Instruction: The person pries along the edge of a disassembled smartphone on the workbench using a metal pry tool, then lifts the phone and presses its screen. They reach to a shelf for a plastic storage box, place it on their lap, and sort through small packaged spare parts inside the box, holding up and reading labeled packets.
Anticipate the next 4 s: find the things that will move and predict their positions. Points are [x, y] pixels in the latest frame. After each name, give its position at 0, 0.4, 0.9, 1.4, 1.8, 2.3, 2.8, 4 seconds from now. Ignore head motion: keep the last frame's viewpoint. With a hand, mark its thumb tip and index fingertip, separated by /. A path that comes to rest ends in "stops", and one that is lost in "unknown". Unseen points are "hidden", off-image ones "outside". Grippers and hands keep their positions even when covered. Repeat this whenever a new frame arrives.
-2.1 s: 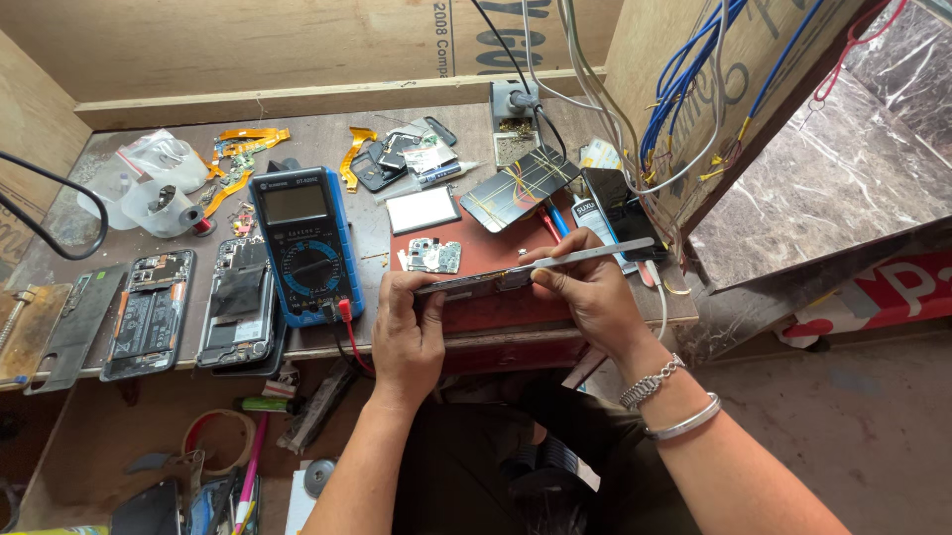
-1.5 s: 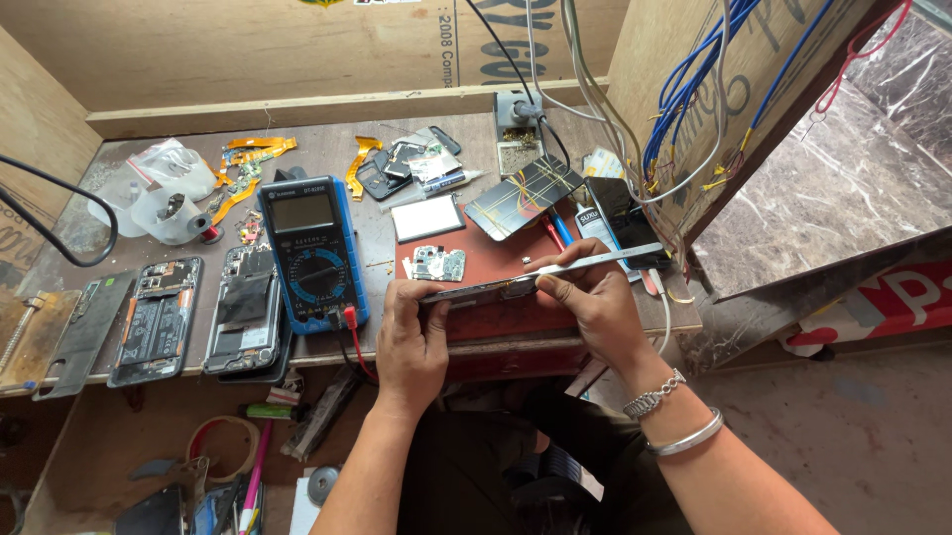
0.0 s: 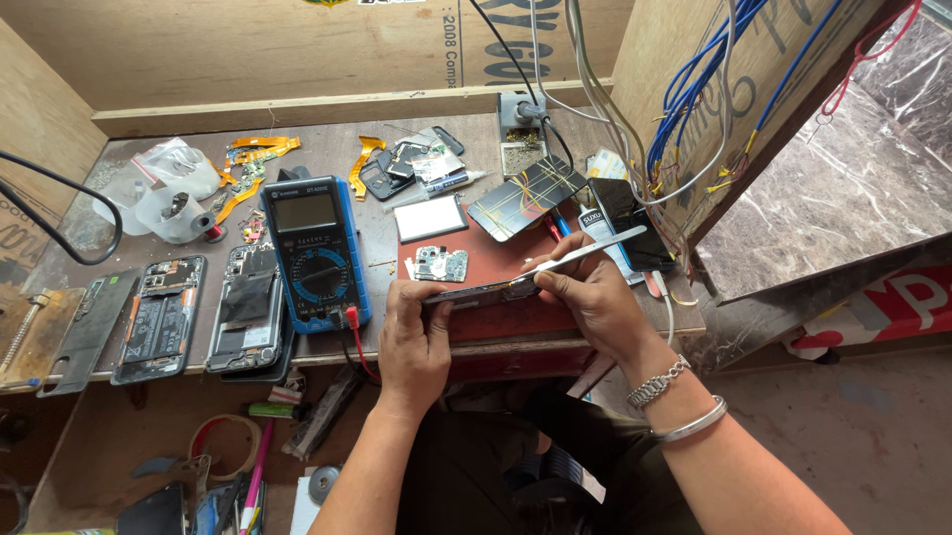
flat metal pry tool (tweezers): [583, 251] [585, 254] [599, 291] [574, 332] [579, 324] [579, 322] [574, 319] [582, 282]
right hand: [546, 274]/[557, 255] [547, 275]/[557, 258] [541, 297]/[561, 282] [526, 303]/[543, 298] [527, 296]/[545, 292] [527, 296]/[547, 294] [527, 295]/[546, 294] [529, 278]/[533, 265]

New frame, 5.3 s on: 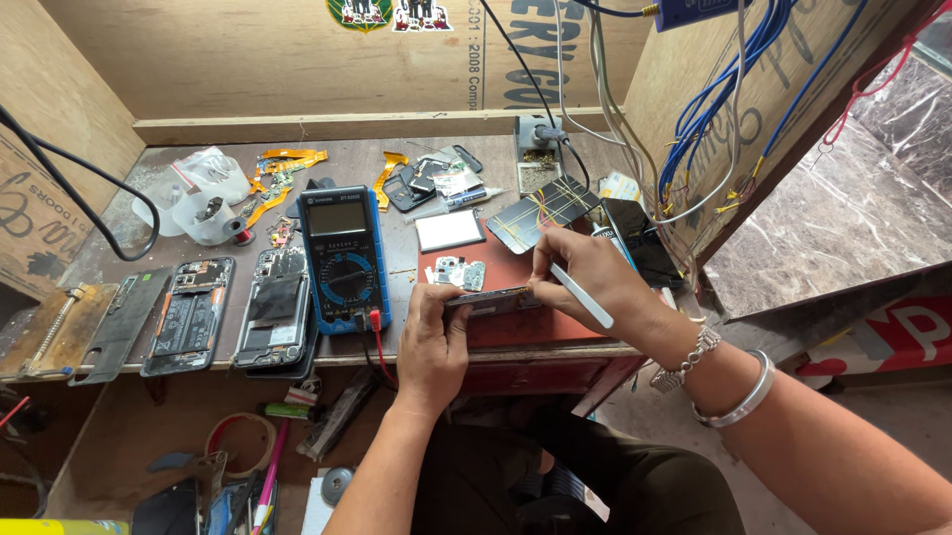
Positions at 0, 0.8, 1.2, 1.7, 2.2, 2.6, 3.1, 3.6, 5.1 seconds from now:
flat metal pry tool (tweezers): [576, 291] [567, 278] [576, 271] [607, 256] [572, 323] [578, 284] [594, 266] [667, 271] [597, 350]
right hand: [535, 287]/[547, 275] [529, 285]/[544, 278] [531, 287]/[542, 277] [540, 264]/[564, 256] [535, 292]/[540, 283] [525, 289]/[549, 282] [526, 270]/[548, 266] [588, 261]/[620, 258] [550, 322]/[553, 311]

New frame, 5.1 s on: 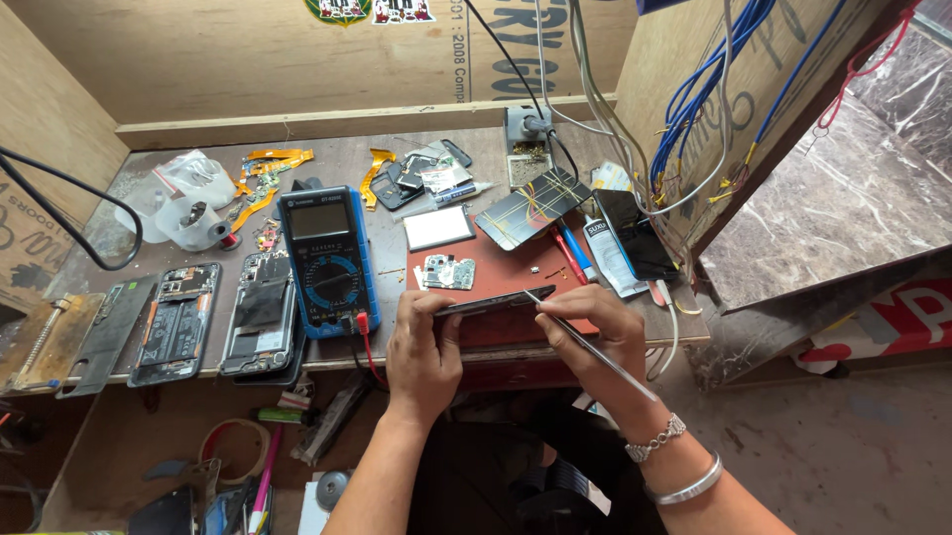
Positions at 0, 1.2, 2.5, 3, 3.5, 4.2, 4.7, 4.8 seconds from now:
flat metal pry tool (tweezers): [591, 346] [583, 341] [563, 355] [563, 345] [580, 304] [572, 335] [583, 328] [584, 332]
right hand: [543, 319]/[545, 307] [540, 315]/[541, 307] [515, 332]/[515, 322] [519, 319]/[516, 311] [531, 302]/[530, 304] [520, 313]/[524, 303] [527, 319]/[530, 314] [536, 323]/[537, 318]

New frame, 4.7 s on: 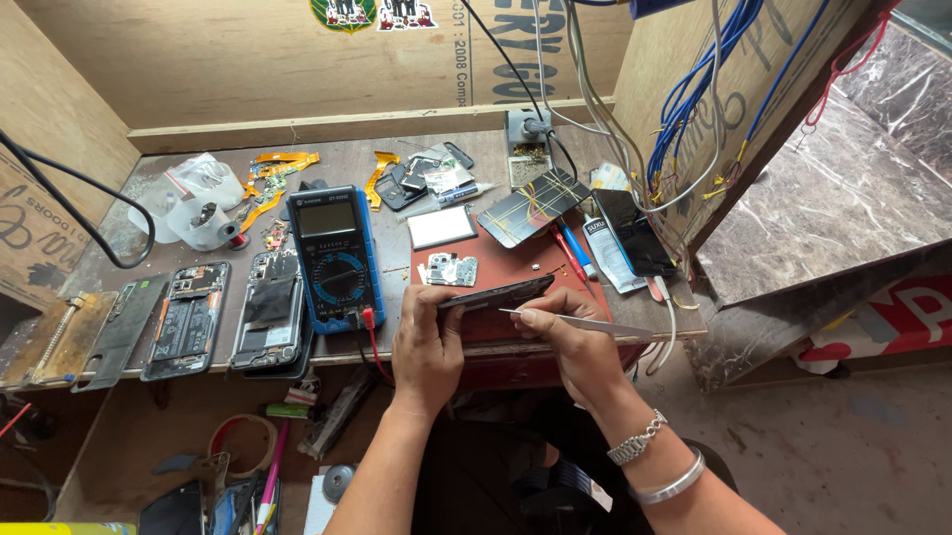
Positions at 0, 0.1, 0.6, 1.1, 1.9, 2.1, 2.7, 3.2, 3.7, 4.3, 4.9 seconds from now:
opened smartphone with yellow-edged battery: [497, 294] [496, 295] [494, 295] [522, 311] [671, 367] [741, 315] [739, 243] [758, 231] [690, 292] [526, 241] [502, 239]
flat metal pry tool (tweezers): [583, 324] [584, 328] [702, 373] [706, 389] [750, 411] [823, 350] [781, 206] [824, 216] [767, 294] [578, 256] [570, 262]
left hand: [459, 306]/[448, 294] [458, 307]/[447, 294] [456, 307]/[445, 294] [480, 325]/[472, 315] [596, 403]/[603, 376] [531, 319]/[536, 308] [514, 300]/[513, 284] [517, 301]/[513, 290] [519, 301]/[516, 293] [509, 276]/[496, 247] [522, 293]/[456, 213]
right hand: [528, 316]/[531, 310] [537, 320]/[538, 314] [644, 348]/[651, 341] [645, 372]/[618, 337] [694, 385]/[690, 362] [768, 326]/[747, 307] [737, 210]/[714, 216] [778, 209]/[752, 205] [724, 286]/[700, 270] [548, 249]/[542, 234] [537, 259]/[526, 246]

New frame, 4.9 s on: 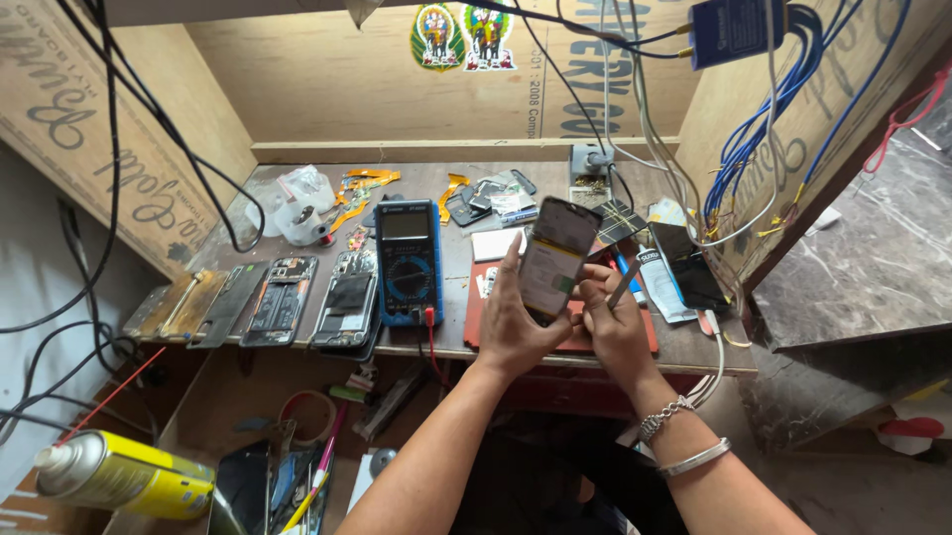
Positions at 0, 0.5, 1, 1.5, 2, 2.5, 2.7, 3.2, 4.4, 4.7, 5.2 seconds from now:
opened smartphone with yellow-edged battery: [555, 259] [405, 226] [412, 236] stops
flat metal pry tool (tweezers): [620, 290] [620, 293] [619, 295] [618, 297] [617, 297] [618, 326] [692, 317] [697, 270] [642, 317] [642, 321] [657, 343]
left hand: [570, 313]/[515, 232] [438, 270]/[375, 232] [442, 279]/[378, 242] [441, 269]/[374, 229] [443, 275]/[368, 230] [469, 281]/[450, 252] [509, 291]/[508, 278] [503, 294]/[505, 285] [496, 297]/[496, 290] stops
right hand: [587, 283]/[578, 270] [586, 286]/[577, 273] [584, 288]/[576, 275] [583, 290]/[573, 278] [582, 291]/[572, 278] [579, 304]/[566, 304] [648, 287]/[620, 286] [649, 262]/[633, 264] [626, 318]/[620, 304] [628, 320]/[623, 308] [632, 336]/[625, 327]

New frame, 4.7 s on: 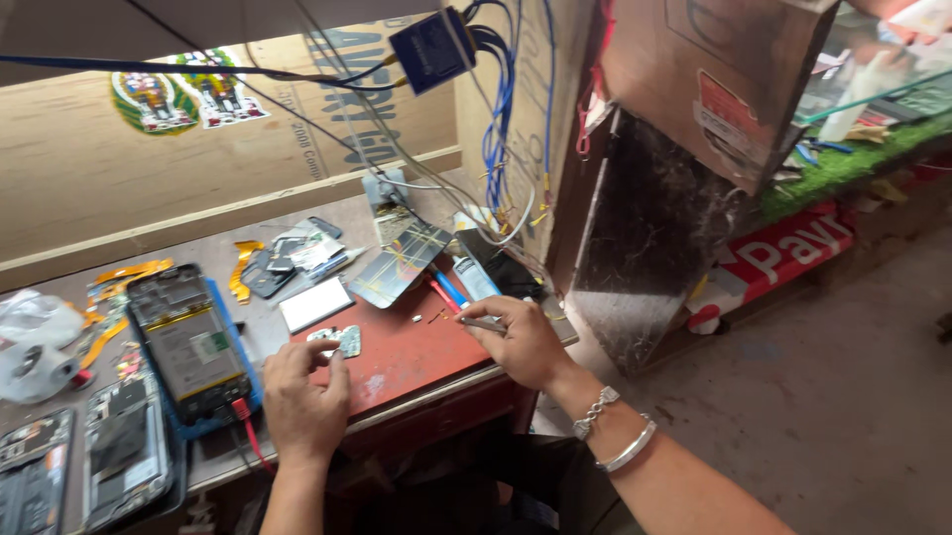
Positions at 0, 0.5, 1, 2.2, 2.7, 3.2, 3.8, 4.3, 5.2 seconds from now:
flat metal pry tool (tweezers): [483, 324] [502, 340] [508, 328] [425, 331] [402, 332] [401, 324] [421, 361] [395, 376] [389, 381]
tiny orange flex cable strip: [436, 315] [436, 315] [436, 315] hidden hidden [370, 352] [391, 358] [377, 361] [374, 364]
left hand: [338, 354]/[335, 348] [338, 355]/[335, 349] [341, 354]/[340, 346] [348, 352]/[346, 347] [376, 362]/[367, 341] [371, 363]/[369, 358] [365, 364]/[359, 361] [356, 374]/[348, 358] [354, 376]/[347, 360]
right hand: [471, 328]/[463, 318] [478, 343]/[471, 336] [488, 326]/[477, 325] [451, 313]/[428, 303] [389, 350]/[395, 317] [383, 347]/[392, 319] [394, 357]/[391, 336] [380, 363]/[379, 347] [377, 368]/[376, 352]

